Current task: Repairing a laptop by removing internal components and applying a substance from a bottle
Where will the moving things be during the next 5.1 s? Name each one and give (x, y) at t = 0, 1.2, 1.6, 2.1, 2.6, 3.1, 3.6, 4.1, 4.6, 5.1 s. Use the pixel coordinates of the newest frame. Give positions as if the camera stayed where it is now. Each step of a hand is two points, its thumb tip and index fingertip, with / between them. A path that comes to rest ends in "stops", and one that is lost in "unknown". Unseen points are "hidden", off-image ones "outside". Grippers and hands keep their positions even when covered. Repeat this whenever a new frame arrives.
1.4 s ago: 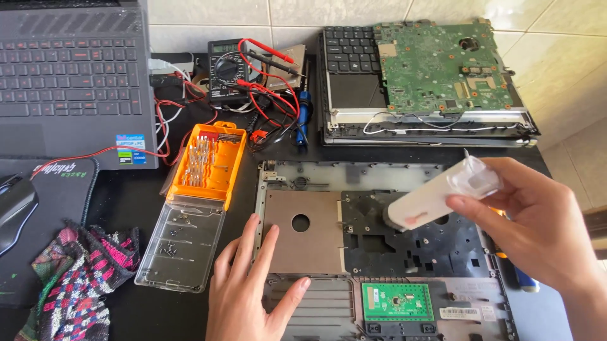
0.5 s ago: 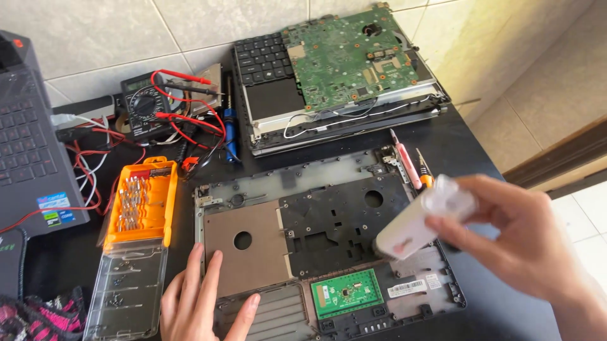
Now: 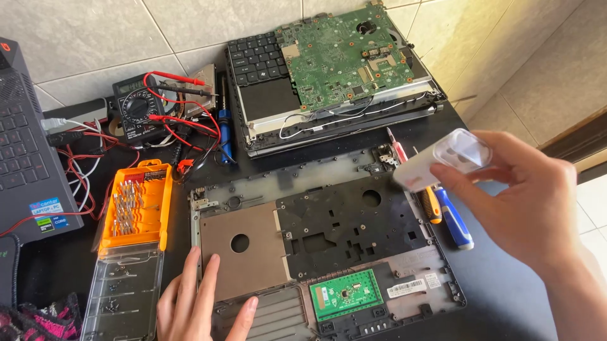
white and black cleaning brush with clear cap: (438, 162) (424, 193) (446, 209) (432, 171) (418, 155) (406, 155) (348, 257) (239, 204) (207, 234) (177, 254)
left hand: (250, 298)/(216, 259) (249, 302)/(217, 260) (248, 303)/(216, 262) (248, 302)/(216, 261) (249, 301)/(216, 261) (250, 303)/(217, 262) (248, 306)/(181, 263) (247, 304)/(178, 263) (245, 304)/(177, 263) (216, 305)/(171, 267)
right hand: (439, 174)/(449, 148) (439, 209)/(432, 176) (456, 221)/(445, 182) (445, 185)/(443, 150) (428, 165)/(433, 127) (409, 175)/(418, 140) (353, 278)/(353, 231) (243, 227)/(240, 189) (217, 241)/(210, 204) (182, 277)/(176, 234)

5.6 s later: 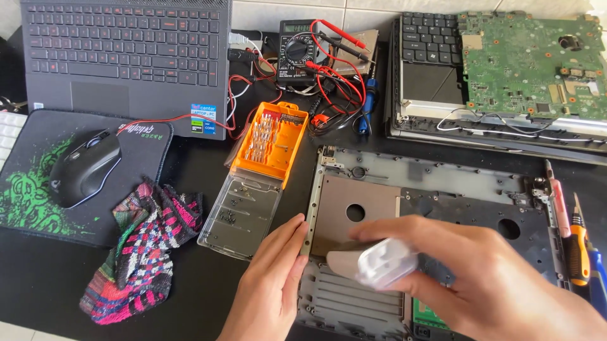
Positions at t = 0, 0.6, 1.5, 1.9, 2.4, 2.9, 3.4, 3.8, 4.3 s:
white and black cleaning brush with clear cap: (370, 263) (379, 309) (286, 283) (379, 327) (350, 340) (305, 325) (319, 329) (311, 311) (344, 289)
left hand: (303, 260)/(307, 224) (400, 321)/(399, 285) (325, 271)/(306, 263) (410, 311)/(391, 317) (389, 318)/(382, 317) (351, 308)/(334, 310) (361, 317)/(343, 320) (358, 301)/(340, 298) (385, 287)/(369, 278)
right hand: (386, 278)/(361, 235) (404, 321)/(376, 264) (437, 316)/(442, 315) stops

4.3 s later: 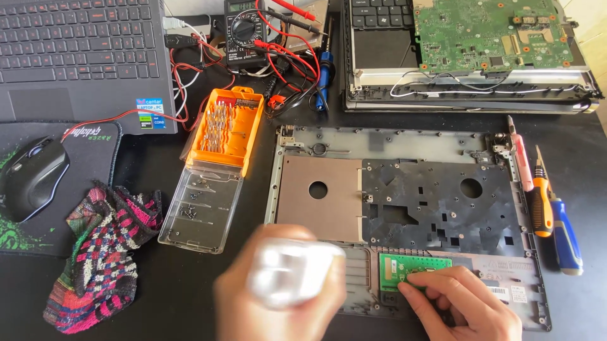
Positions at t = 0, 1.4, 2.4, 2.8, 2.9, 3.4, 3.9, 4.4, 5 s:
white and black cleaning brush with clear cap: (294, 271) (447, 275) (521, 307) (568, 311) outside (456, 321) outside outside outside
left hand: (336, 263)/(319, 256) (322, 261)/(306, 219) (315, 258)/(304, 220) stops
right hand: (403, 283)/(408, 283) (437, 282)/(426, 248) (505, 320)/(506, 279) (542, 318)/(543, 277) (584, 320)/(598, 278) (451, 328)/(439, 288) outside/(555, 315) outside/(497, 316) outside/(465, 318)

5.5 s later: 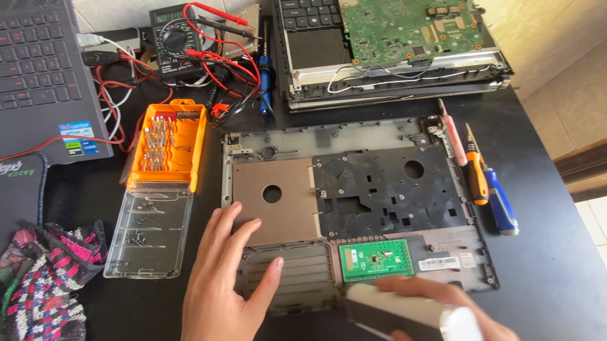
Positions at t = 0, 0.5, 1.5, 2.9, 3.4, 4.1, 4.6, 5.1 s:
white and black cleaning brush with clear cap: (410, 316) (415, 317) (563, 301) (554, 289) (481, 280) (483, 260) (452, 262) (439, 260)
right hand: outside/(389, 287) (405, 340)/(385, 288) (548, 304)/(541, 277) (523, 283)/(517, 259) (467, 279)/(458, 253) (459, 258)/(448, 236) (427, 261)/(421, 239) (420, 257)/(417, 234)

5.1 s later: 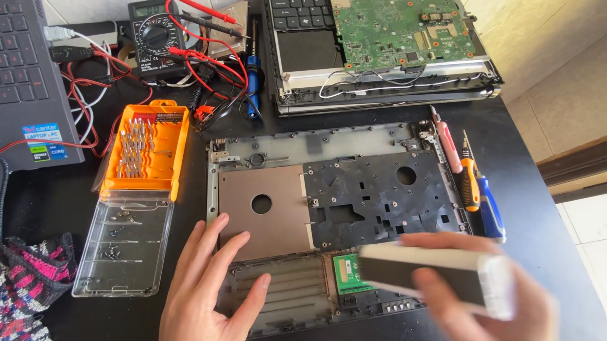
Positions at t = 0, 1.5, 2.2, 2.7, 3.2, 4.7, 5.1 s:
white and black cleaning brush with clear cap: (434, 276) (567, 281) (529, 273) (549, 247) (469, 96) (216, 102) (225, 122)
right hand: (416, 273)/(411, 248) (551, 266)/(540, 254) (513, 271)/(503, 252) (538, 238)/(532, 211) (458, 99)/(460, 82) (202, 122)/(199, 88) (208, 141)/(203, 110)

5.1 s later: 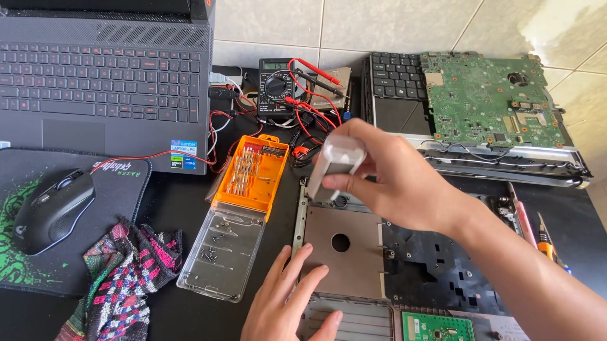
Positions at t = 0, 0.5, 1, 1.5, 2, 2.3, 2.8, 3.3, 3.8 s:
white and black cleaning brush with clear cap: (335, 168) (420, 185) outside outside (606, 258) (604, 252) (596, 250) (596, 250) (573, 252)
left hand: (336, 311)/(327, 272) (332, 311)/(324, 271) (325, 306)/(315, 269) (318, 303)/(305, 264) (325, 308)/(318, 270) (325, 308)/(318, 271) (303, 293)/(304, 278) (279, 290)/(286, 299) (281, 292)/(279, 307)
right hand: (327, 183)/(328, 158) (418, 199)/(415, 170) outside outside (600, 280)/outside (596, 277)/outside outside outside (594, 276)/(606, 272)

